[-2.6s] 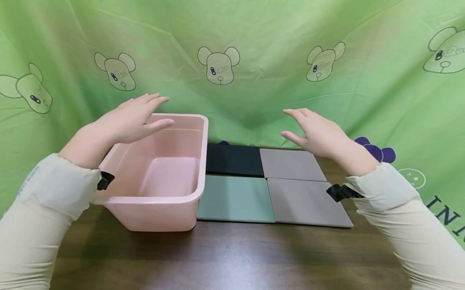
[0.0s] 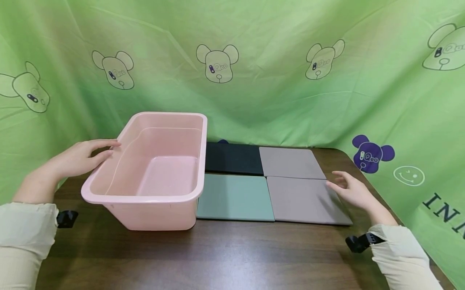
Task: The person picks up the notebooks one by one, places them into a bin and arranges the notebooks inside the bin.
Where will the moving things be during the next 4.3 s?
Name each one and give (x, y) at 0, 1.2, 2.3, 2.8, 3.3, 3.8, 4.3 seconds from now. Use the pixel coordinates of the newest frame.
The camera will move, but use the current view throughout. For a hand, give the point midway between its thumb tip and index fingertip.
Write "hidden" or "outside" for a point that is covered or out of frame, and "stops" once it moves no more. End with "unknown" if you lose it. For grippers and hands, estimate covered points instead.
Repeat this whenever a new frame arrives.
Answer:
right hand: (341, 177) (343, 186) (347, 186) (345, 192) (345, 194) (349, 190) (352, 188)

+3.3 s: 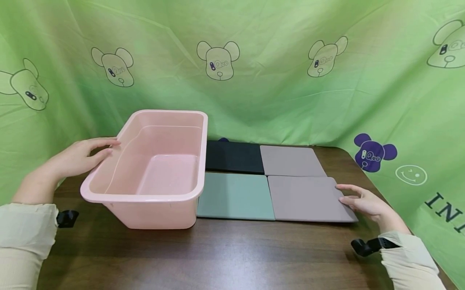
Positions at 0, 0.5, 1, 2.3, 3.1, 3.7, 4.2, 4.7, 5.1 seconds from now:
gray notebook: (308, 197) (309, 196) (310, 195) (314, 186) (316, 172) (315, 165) (314, 162) (313, 159) (312, 155)
right hand: (346, 193) (351, 189) (354, 187) (360, 173) (367, 165) (366, 159) (367, 155) (366, 151) (365, 148)

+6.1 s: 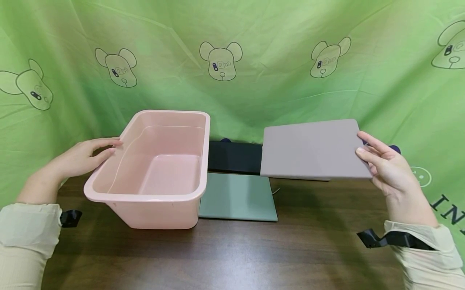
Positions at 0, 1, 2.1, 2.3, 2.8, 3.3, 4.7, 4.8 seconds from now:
gray notebook: (313, 150) (310, 143) (299, 133) (297, 131) (290, 128) (283, 126) (258, 124) (254, 123)
right hand: (368, 142) (368, 134) (360, 122) (358, 119) (351, 116) (343, 111) (312, 103) (309, 102)

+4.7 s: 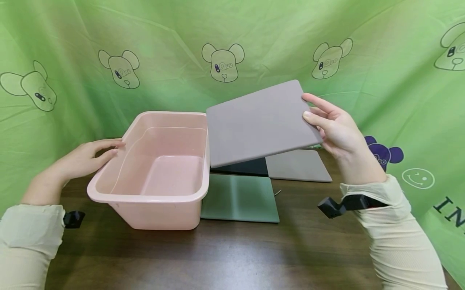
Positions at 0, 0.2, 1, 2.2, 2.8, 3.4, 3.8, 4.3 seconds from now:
gray notebook: (260, 125) (256, 124) (246, 126) (228, 126) (220, 127) (213, 129) (207, 131) hidden
right hand: (315, 105) (311, 103) (295, 102) (275, 100) (267, 100) (257, 100) (249, 100) unknown

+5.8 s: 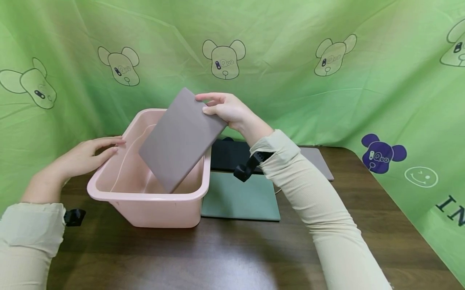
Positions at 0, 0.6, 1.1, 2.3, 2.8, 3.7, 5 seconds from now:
gray notebook: (181, 140) (176, 144) (171, 147) (163, 156) (161, 163) (157, 172) (158, 173)
right hand: (211, 105) (202, 107) (194, 111) (175, 123) (171, 131) (164, 143) (167, 146)

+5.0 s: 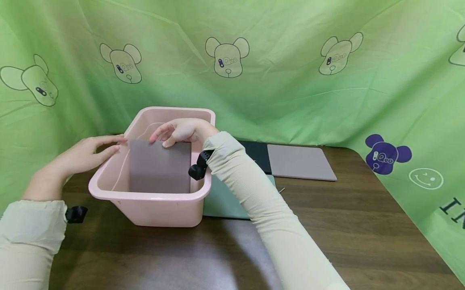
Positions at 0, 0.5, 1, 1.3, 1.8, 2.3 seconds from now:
gray notebook: (160, 172) (161, 172) (163, 171) (163, 171) (172, 178) (172, 178)
right hand: (169, 145) (170, 144) (169, 137) (169, 136) (163, 133) (161, 123)

